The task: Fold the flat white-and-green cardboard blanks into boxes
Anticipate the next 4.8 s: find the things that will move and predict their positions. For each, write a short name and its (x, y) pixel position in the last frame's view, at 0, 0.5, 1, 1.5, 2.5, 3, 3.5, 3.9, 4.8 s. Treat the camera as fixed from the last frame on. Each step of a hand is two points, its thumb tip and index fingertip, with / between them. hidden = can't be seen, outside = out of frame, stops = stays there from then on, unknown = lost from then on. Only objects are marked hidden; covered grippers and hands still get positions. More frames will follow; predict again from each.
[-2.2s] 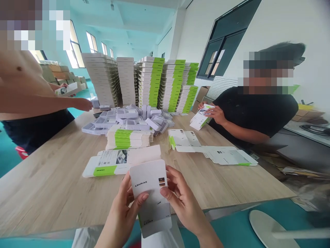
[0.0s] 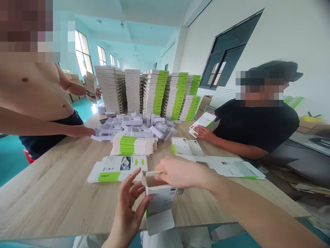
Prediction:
white-and-green cardboard box: (159, 198) (161, 199) (165, 200) (165, 201) (167, 195) (165, 190) (166, 187) (166, 184) (163, 184)
left hand: (145, 194)/(139, 176) (147, 191)/(153, 179) (147, 194)/(160, 179) (152, 200)/(167, 177) (157, 184)/(164, 191) (160, 184)/(157, 184) (160, 188)/(163, 177) (161, 185)/(161, 175) (156, 174)/(157, 175)
right hand: (158, 176)/(169, 180) (160, 173)/(161, 175) (164, 174)/(166, 168) (172, 181)/(168, 181) (180, 180)/(175, 192) (177, 174)/(176, 176) (175, 173)/(173, 162) (178, 170)/(170, 168) (177, 171)/(168, 164)

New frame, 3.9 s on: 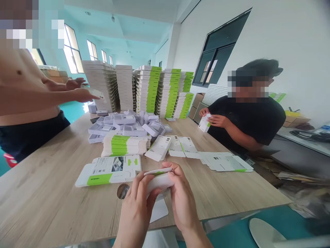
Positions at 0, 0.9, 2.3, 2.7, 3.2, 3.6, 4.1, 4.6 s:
white-and-green cardboard box: (158, 185) (155, 184) (161, 197) (162, 195) (161, 194) (159, 193) (152, 183) (150, 185)
left hand: (153, 186)/(153, 176) (147, 175)/(150, 175) (153, 190)/(156, 192) (149, 189)/(155, 191) (149, 189)/(154, 190) (152, 197)/(151, 186) (150, 189)/(147, 184) (157, 193)/(151, 183)
right hand: (169, 169)/(163, 167) (169, 171)/(160, 163) (170, 187)/(165, 190) (174, 184)/(164, 186) (170, 183)/(163, 190) unknown

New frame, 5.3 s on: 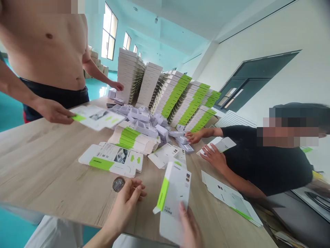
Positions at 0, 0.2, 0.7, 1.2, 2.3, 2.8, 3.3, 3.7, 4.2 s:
white-and-green cardboard box: (174, 196) (187, 180) (179, 157) (188, 160) (186, 155) stops
white-and-green cardboard box: (112, 159) (112, 159) (112, 159) (115, 159) (141, 174) (150, 180) (147, 166) (147, 163) (154, 157)
left hand: (143, 183)/(142, 185) (145, 187)/(144, 190) (119, 176)/(121, 165) (113, 168)/(116, 161) (143, 155)/(150, 168) (150, 177)/(162, 180) (149, 156)/(146, 157) (148, 156)/(148, 160) (144, 163)/(136, 140)
right hand: (180, 200)/(174, 198) (194, 185)/(186, 182) (184, 169)/(187, 162) (190, 169)/(191, 166) (161, 153)/(163, 157) (168, 155)/(166, 158) (156, 155)/(148, 156) (156, 156)/(148, 155) (161, 162)/(167, 148)

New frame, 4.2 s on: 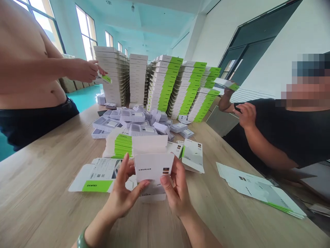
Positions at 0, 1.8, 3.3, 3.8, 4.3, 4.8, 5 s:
white-and-green cardboard box: (153, 171) outside outside (167, 247) outside (162, 246) (169, 235)
left hand: (143, 179)/(127, 153) outside (159, 216)/(157, 229) (170, 209)/(159, 215) (171, 211)/(158, 222) (137, 237)/(133, 206) (145, 231)/(148, 207)
right hand: (163, 175)/(168, 153) (167, 231)/(169, 223) (194, 217)/(193, 232) (189, 214)/(185, 234) outside/(176, 218) (193, 221)/(165, 205) (201, 210)/(174, 185)

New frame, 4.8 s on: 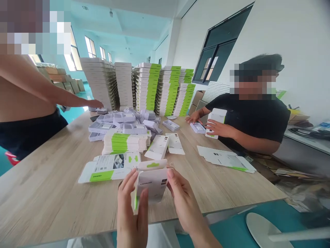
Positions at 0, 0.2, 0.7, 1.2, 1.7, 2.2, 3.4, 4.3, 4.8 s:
white-and-green cardboard box: (152, 184) (155, 178) (158, 171) (155, 165) (156, 163) (157, 162) (156, 158) (150, 160) (141, 148)
left hand: (138, 190)/(133, 173) (142, 186)/(142, 166) (144, 178)/(155, 166) (146, 167)/(155, 158) (148, 166)/(151, 157) (150, 155)/(144, 158) (147, 149)/(151, 156) (158, 170)/(152, 160) unknown
right hand: (168, 169)/(154, 168) (172, 163)/(159, 158) (171, 159)/(172, 163) (162, 159)/(159, 160) (167, 154)/(168, 155) (166, 155)/(158, 150) (165, 152)/(160, 153) (153, 155)/(147, 149) (131, 154)/(130, 149)

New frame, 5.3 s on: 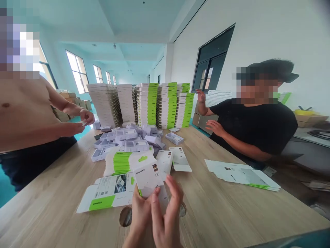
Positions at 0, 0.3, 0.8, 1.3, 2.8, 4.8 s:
white-and-green cardboard box: (148, 178) (157, 172) (160, 185) (151, 166) (178, 155) (178, 153)
white-and-green cardboard blank: (108, 193) (108, 193) (108, 193) (108, 193) (108, 193) (151, 197)
left hand: (158, 186)/(151, 180) (166, 184)/(159, 174) (151, 172)/(148, 168) (151, 167)/(150, 165) (146, 169)/(148, 175) unknown
right hand: (154, 197)/(162, 178) (166, 167)/(164, 155) (160, 167)/(162, 166) (162, 163)/(156, 168) (185, 173)/(174, 157) (154, 172)/(151, 167)

